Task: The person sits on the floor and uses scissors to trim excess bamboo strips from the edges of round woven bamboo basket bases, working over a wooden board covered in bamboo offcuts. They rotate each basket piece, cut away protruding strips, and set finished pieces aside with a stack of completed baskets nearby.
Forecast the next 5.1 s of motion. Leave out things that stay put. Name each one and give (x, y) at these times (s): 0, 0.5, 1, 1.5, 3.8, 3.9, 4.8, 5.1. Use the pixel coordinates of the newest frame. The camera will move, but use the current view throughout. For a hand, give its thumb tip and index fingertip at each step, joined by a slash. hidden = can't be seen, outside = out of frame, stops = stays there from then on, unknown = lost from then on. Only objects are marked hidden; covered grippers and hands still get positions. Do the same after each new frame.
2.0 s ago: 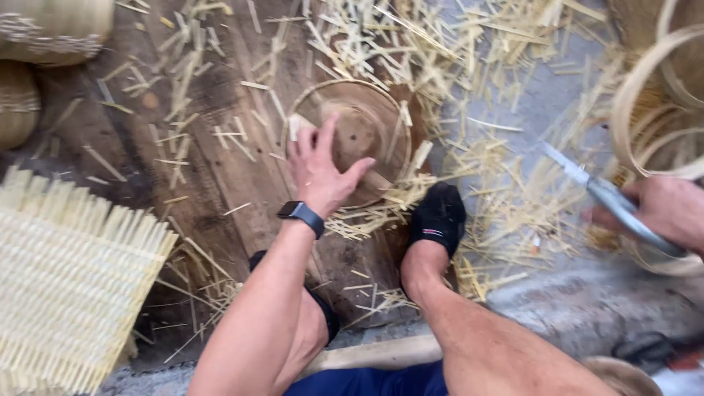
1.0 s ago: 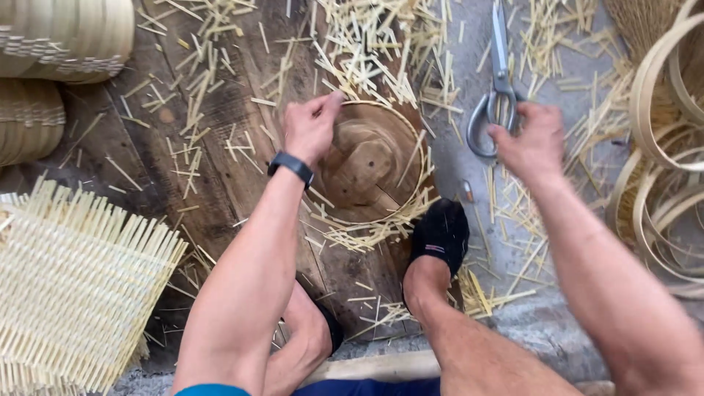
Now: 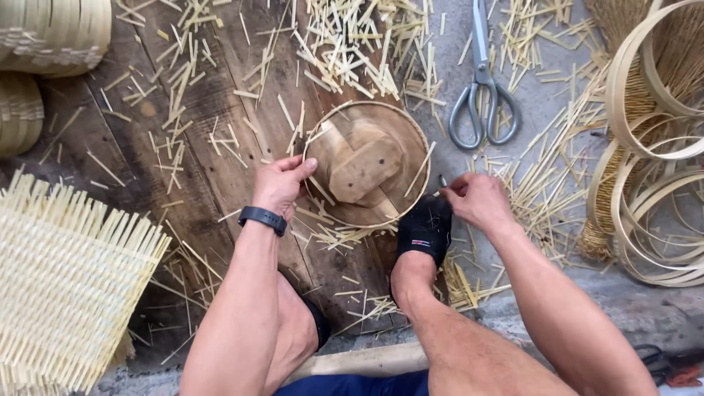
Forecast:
round wooden mold: (366, 164) (357, 164) (350, 149) (350, 178) (379, 146) (379, 148) hidden hidden
round woven bamboo tray: (366, 165) (356, 167) (348, 150) (323, 177) hidden hidden hidden hidden
square woven bamboo mat: (68, 280) (68, 280) (68, 280) (68, 280) (68, 280) (68, 280) (320, 154) (329, 157)
left hand: (312, 160)/(304, 155) (298, 159)/(294, 157) (319, 195)/(327, 196) (283, 199)/(288, 167) unknown
right hand: (443, 193)/(451, 188) (455, 199)/(460, 196) (395, 179)/(400, 183) (338, 215)/(377, 152) (442, 163)/(416, 154) (421, 166)/(406, 162) (393, 160)/(396, 134) (398, 155)/(398, 134)

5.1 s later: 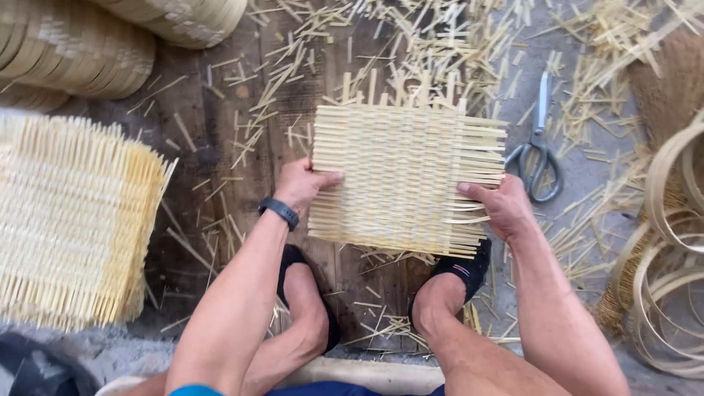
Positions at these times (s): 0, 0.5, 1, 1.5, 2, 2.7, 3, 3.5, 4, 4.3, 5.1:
square woven bamboo mat: (401, 176) (404, 169) (447, 165) stops
bamboo strip hoop: (680, 187) outside outside outside (624, 216) (453, 348) outside outside (507, 325) (515, 338) (473, 190)
left hand: (340, 175)/(334, 164) (353, 170)/(335, 150) (490, 152)/(484, 120) (543, 154)/(559, 162) (446, 104)/(476, 107) (414, 134)/(426, 136) (436, 128)/(455, 199) (458, 143)/(461, 203) (424, 131)/(425, 159) (418, 125)/(412, 159) (376, 119)/(390, 120)
right hand: (461, 189)/(461, 174) (688, 219)/outside outside outside outside (510, 163)/(553, 87) (467, 206)/(459, 181) (484, 195)/(491, 177) (615, 143)/(573, 155) (645, 133)/(587, 152) (567, 139)/(565, 126)

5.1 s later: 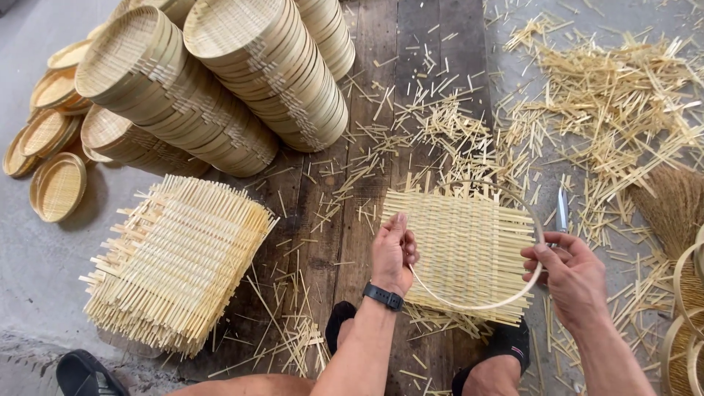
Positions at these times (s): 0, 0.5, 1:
bamboo strip hoop: (471, 244) (435, 242) (431, 246)
left hand: (401, 216)/(410, 218) (385, 231)/(384, 226) (383, 240)/(384, 234)
right hand: (541, 241)/(539, 234) (486, 245)/(492, 235) (482, 247)/(486, 241)

